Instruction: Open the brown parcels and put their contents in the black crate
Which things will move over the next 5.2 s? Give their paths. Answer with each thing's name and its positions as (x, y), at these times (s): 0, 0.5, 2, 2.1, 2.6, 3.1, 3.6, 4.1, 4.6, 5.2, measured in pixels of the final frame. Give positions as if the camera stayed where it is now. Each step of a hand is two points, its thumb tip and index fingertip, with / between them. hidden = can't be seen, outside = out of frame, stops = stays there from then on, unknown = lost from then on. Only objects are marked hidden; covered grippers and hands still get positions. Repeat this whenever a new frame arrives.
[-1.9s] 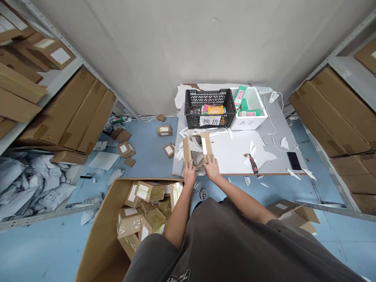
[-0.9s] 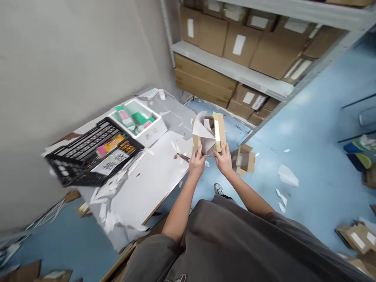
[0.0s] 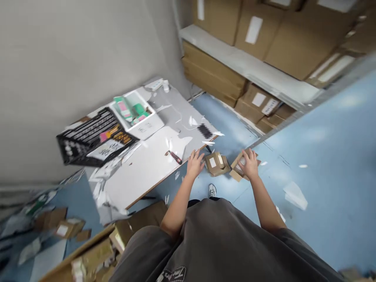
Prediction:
taped brown parcel with white label: (85, 271) (85, 271) (93, 262) (92, 262) outside outside (112, 175) (139, 173) (136, 174) (133, 182)
left hand: (203, 162)/(204, 154) (142, 201)/(133, 193) (104, 262)/(92, 270) (102, 262)/(91, 270) outside outside (118, 193)/(106, 185) (138, 190)/(135, 180) (135, 191)/(134, 181) (116, 182)/(119, 178)
right hand: (239, 161)/(242, 151) (175, 169)/(169, 159) (103, 253)/(94, 257) (101, 254)/(94, 256) outside outside (124, 185)/(119, 178) (147, 181)/(144, 179) (146, 182)/(142, 178) (129, 174)/(129, 171)

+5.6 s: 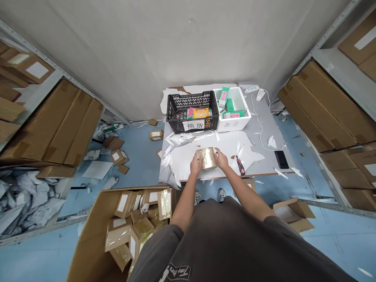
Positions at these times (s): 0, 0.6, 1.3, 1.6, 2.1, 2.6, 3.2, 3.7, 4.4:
left hand: (202, 159)/(198, 151) (204, 168)/(205, 160) (205, 166)/(203, 157) (204, 168)/(204, 159) (201, 158)/(200, 151) (206, 163)/(202, 155) (206, 169)/(205, 159) (206, 164)/(203, 154) (204, 166)/(203, 160)
right hand: (215, 155)/(215, 149) (215, 166)/(212, 161) (214, 163)/(213, 155) (214, 168)/(212, 162) (214, 154)/(211, 150) (215, 158)/(214, 153) (214, 168)/(213, 159) (215, 158)/(214, 149) (213, 166)/(211, 159)

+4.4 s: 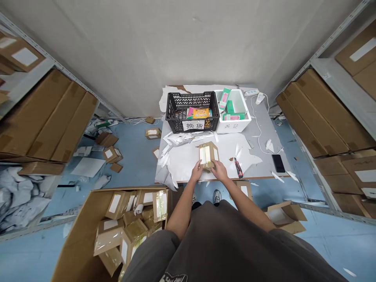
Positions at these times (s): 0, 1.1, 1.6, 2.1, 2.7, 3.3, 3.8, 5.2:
taped brown parcel with white label: (208, 155) (206, 157) (207, 159) (205, 159) (205, 159) (201, 159) (196, 156) (199, 159)
red and black utility knife: (238, 168) (238, 168) (238, 168) (238, 168) (238, 168) (238, 168) (238, 168) (206, 151)
left hand: (202, 167)/(201, 160) (200, 171)/(198, 163) (203, 175)/(202, 164) (202, 175)/(203, 164) (202, 175)/(202, 164) (202, 174)/(199, 165) (199, 171)/(197, 163) (203, 167)/(192, 155)
right hand: (211, 167)/(210, 160) (214, 169)/(210, 162) (212, 173)/(209, 165) (213, 172)/(210, 166) (213, 172)/(210, 166) (210, 172)/(206, 164) (208, 166)/(206, 159) (207, 156)/(206, 148)

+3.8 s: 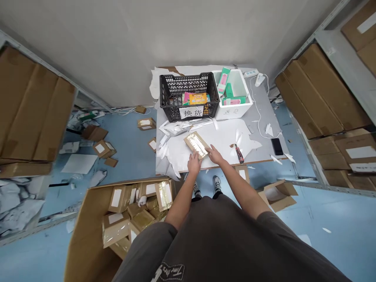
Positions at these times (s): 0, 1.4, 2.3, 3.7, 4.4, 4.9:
red and black utility knife: (239, 154) (207, 139) (200, 143) (217, 155) (226, 151) (221, 150)
left hand: (201, 159)/(198, 151) (205, 155)/(192, 144) (205, 155)/(192, 142) (204, 153)/(191, 143) (203, 155)/(208, 147) (207, 156)/(207, 148)
right hand: (210, 154)/(207, 147) (209, 144)/(207, 136) (199, 148)/(199, 138) (219, 157)/(212, 152) (228, 154)/(226, 150) (221, 151)/(221, 152)

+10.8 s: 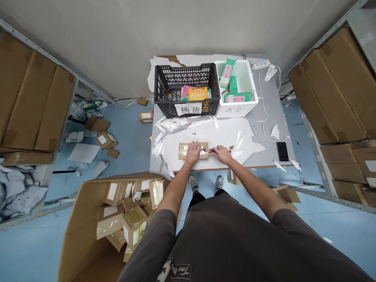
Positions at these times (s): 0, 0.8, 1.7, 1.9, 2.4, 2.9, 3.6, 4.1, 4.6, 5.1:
taped brown parcel with white label: (193, 150) (194, 151) (194, 152) (194, 152) (190, 150) (189, 149) stops
red and black utility knife: (212, 151) (213, 151) (216, 150) (222, 151) (206, 143) (204, 147) (209, 145) (207, 150) (211, 159) (210, 165)
left hand: (200, 151)/(202, 146) (201, 151)/(202, 147) (200, 151)/(201, 148) (202, 153)/(201, 145) (184, 158)/(181, 149) (188, 157)/(189, 149) (195, 159)/(194, 149) stops
right hand: (213, 153)/(214, 151) (213, 153)/(214, 151) (216, 151)/(218, 149) (219, 152)/(220, 153) (200, 147)/(205, 145) (198, 151)/(204, 149) (207, 147)/(208, 148) (206, 152)/(208, 153) (202, 156)/(207, 158) (201, 161)/(205, 162)

